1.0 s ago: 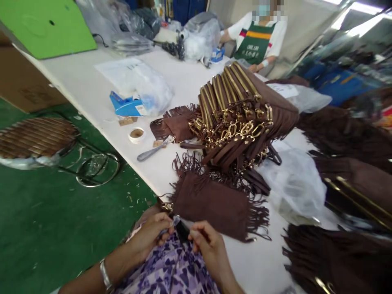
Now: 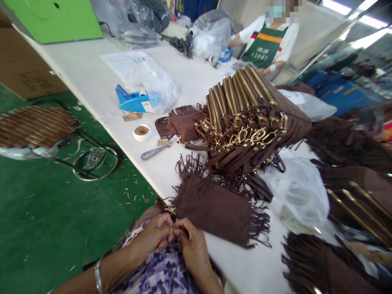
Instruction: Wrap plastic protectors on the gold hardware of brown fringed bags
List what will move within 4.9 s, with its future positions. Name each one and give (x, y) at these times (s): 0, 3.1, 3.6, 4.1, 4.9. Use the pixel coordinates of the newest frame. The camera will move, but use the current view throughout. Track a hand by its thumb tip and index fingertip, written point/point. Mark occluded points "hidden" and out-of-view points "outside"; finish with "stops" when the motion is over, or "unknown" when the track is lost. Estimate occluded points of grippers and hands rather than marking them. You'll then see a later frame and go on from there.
small clear plastic protector: (172, 233) hidden hidden (179, 243) (171, 244)

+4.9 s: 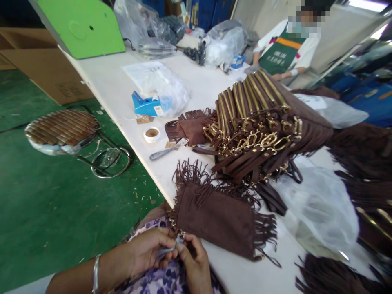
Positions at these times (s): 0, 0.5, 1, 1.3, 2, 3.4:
small clear plastic protector: (171, 247) (178, 238) (178, 238) (176, 235) (171, 240) (166, 240)
left hand: (177, 246)/(180, 239) (180, 231)/(179, 242) (181, 236)/(179, 244) (177, 231)/(175, 238) (178, 233)/(174, 240) (159, 242)/(170, 242)
right hand: (179, 245)/(178, 241) (181, 239)/(179, 238) (180, 236)/(178, 237) (182, 233)/(177, 241) (179, 228)/(175, 236) (181, 229)/(181, 237)

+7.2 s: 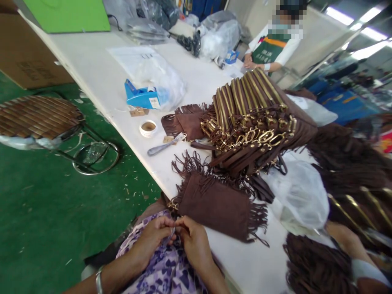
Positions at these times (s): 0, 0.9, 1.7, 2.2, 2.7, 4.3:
right hand: (182, 228)/(173, 228) (183, 227)/(188, 212) (183, 228)/(189, 214) (183, 228)/(186, 211) (179, 227)/(173, 221) (216, 226)/(214, 214)

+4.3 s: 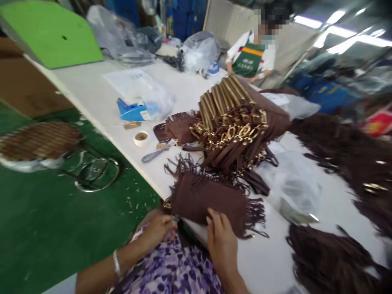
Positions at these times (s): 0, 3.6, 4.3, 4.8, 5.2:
brown fringed bag with wrist strap: (208, 203) (222, 194) stops
long clear plastic sleeve: hidden (276, 214) (267, 216) (273, 214) (262, 211)
translucent plastic sleeve: hidden hidden (276, 222) (283, 226) (280, 221)
right hand: (207, 221)/(205, 211) (313, 236)/(303, 225) unknown

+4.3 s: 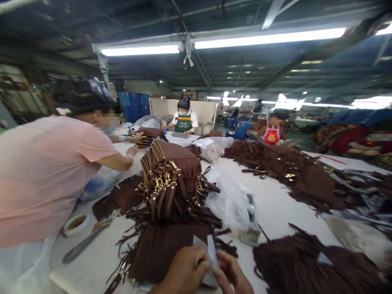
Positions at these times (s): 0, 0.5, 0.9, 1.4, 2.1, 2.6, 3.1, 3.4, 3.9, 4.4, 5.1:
brown fringed bag with wrist strap: (168, 249) (168, 249) (168, 249) (168, 249) (168, 249) (168, 249) (168, 249) (164, 258) (161, 253) stops
long clear plastic sleeve: (203, 252) (211, 246) (204, 247) (208, 274) (165, 273) outside outside outside outside outside outside
translucent plastic sleeve: (212, 253) (222, 255) (225, 250) (233, 273) hidden hidden hidden hidden hidden hidden hidden
left hand: (205, 262)/(202, 271) (221, 254)/(213, 263) (218, 257)/(213, 260) outside (171, 293)/outside unknown

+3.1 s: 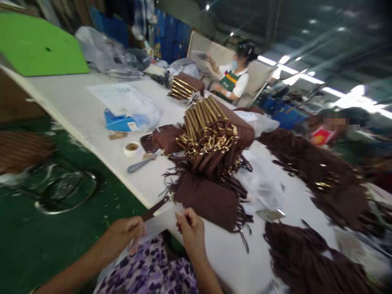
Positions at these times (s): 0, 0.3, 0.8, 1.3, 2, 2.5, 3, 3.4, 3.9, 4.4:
long clear plastic sleeve: (156, 225) (129, 245) (134, 244) (138, 244) (120, 247) (114, 242) (119, 238) (121, 235) (124, 236) (125, 240)
left hand: (145, 226)/(137, 243) (128, 241)/(124, 251) unknown
right hand: (179, 213)/(179, 224) (157, 225)/(156, 240) unknown

